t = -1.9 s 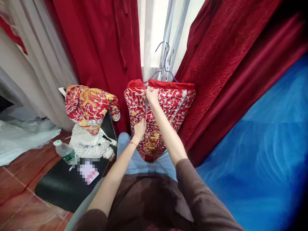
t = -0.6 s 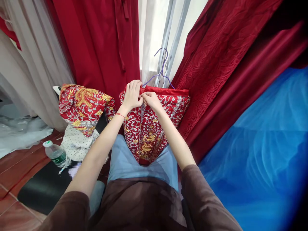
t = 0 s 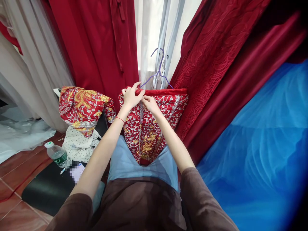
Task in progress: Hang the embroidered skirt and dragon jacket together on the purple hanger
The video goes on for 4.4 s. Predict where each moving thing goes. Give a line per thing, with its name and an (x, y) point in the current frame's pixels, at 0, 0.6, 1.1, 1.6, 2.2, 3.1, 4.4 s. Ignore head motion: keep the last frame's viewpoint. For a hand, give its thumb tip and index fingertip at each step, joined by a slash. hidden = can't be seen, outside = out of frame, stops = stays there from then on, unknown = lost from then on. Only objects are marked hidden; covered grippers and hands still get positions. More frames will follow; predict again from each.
left hand: (143, 88)/(141, 84) (138, 114)/(141, 111) (130, 118)/(137, 125) (138, 118)/(141, 118) (140, 116)/(141, 118) (139, 109)/(140, 114) (135, 110)/(135, 116)
right hand: (138, 98)/(140, 102) (140, 101)/(139, 104) (146, 113)/(144, 113) (144, 121)/(144, 123) (147, 129)/(146, 129) (143, 132)/(141, 132) (138, 109)/(136, 108)

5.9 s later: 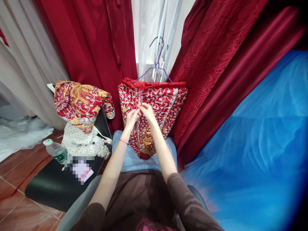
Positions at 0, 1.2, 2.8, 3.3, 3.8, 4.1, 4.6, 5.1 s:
left hand: (140, 108)/(139, 115) (139, 94)/(138, 91) (126, 82)/(127, 85) (124, 84)/(126, 85) (141, 94)/(137, 95) (139, 99)/(138, 98) (139, 98)/(137, 98) (132, 87)/(131, 90)
right hand: (138, 106)/(137, 107) (140, 97)/(136, 93) (153, 88)/(149, 90) (139, 98)/(137, 98) (139, 86)/(137, 89) (140, 95)/(136, 95) (138, 93)/(137, 91) (147, 89)/(145, 88)

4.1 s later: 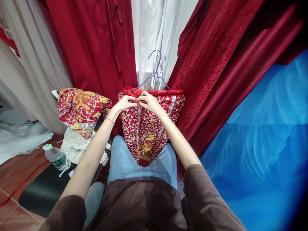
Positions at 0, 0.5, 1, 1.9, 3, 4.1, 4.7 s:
left hand: (139, 105)/(138, 104) (139, 104)/(137, 104) (132, 94)/(131, 96) (124, 92)/(123, 90) (126, 92)/(127, 89) (126, 101)/(122, 98) (102, 100)/(100, 99)
right hand: (139, 102)/(136, 102) (138, 100)/(136, 98) (146, 96)/(145, 95) (150, 96)/(151, 94) (173, 96)/(175, 91) (171, 97)/(177, 95) (170, 102)/(174, 94)

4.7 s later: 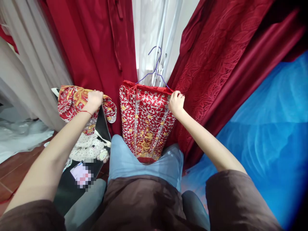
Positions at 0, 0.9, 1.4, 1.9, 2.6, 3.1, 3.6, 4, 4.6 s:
red embroidered skirt: (145, 119) (155, 125) (155, 125) (155, 125) (157, 122) (157, 123) (151, 123) stops
red and gold dragon jacket: (84, 108) (149, 135) (146, 118) (110, 122) (116, 122) (109, 123) (94, 115) (114, 115) (115, 111)
left hand: (103, 98)/(101, 97) (146, 99)/(145, 99) (142, 99)/(131, 99) (130, 82)/(121, 82) (136, 86)/(127, 89) (115, 74)/(102, 74) (98, 60)/(75, 59) (141, 70)/(130, 72) (137, 63)/(135, 66)
right hand: (171, 100)/(175, 92) (149, 112)/(147, 112) (153, 98)/(155, 88) (147, 87)/(139, 82) (133, 87)/(132, 80) (134, 91)/(136, 88) (141, 91)/(143, 93) (139, 93)/(139, 93) (146, 77)/(142, 75)

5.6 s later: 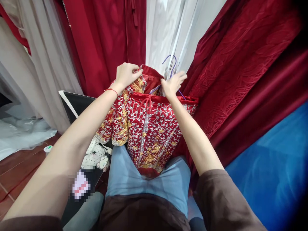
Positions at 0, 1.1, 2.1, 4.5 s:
red and gold dragon jacket: (118, 112) (118, 116) (126, 110) (130, 104)
left hand: (143, 69)/(139, 73) (150, 84)/(143, 83) (168, 79)/(162, 78) unknown

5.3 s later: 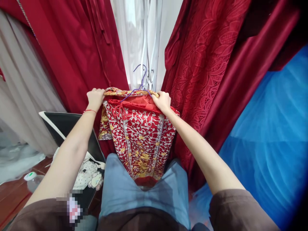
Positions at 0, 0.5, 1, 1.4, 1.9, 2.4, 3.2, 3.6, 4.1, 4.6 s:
red and gold dragon jacket: (111, 112) (108, 114) (107, 122) (105, 116) (113, 121) (120, 127) (119, 130) stops
left hand: (106, 93)/(106, 94) (97, 93)/(98, 93) (104, 107)/(103, 107) (90, 97)/(91, 95) (115, 110)/(113, 112) (139, 120)/(134, 125) (144, 113)/(144, 110) (135, 97)/(131, 91) (131, 93)/(132, 96) (152, 97)/(152, 89)
right hand: (152, 95)/(155, 98) (154, 95)/(156, 98) (154, 95)/(156, 98) (155, 95)/(157, 98) (156, 95)/(158, 98) (157, 96)/(159, 98) (156, 96)/(157, 99) (156, 96)/(158, 98) (162, 100)/(161, 100) (161, 89)/(164, 93)

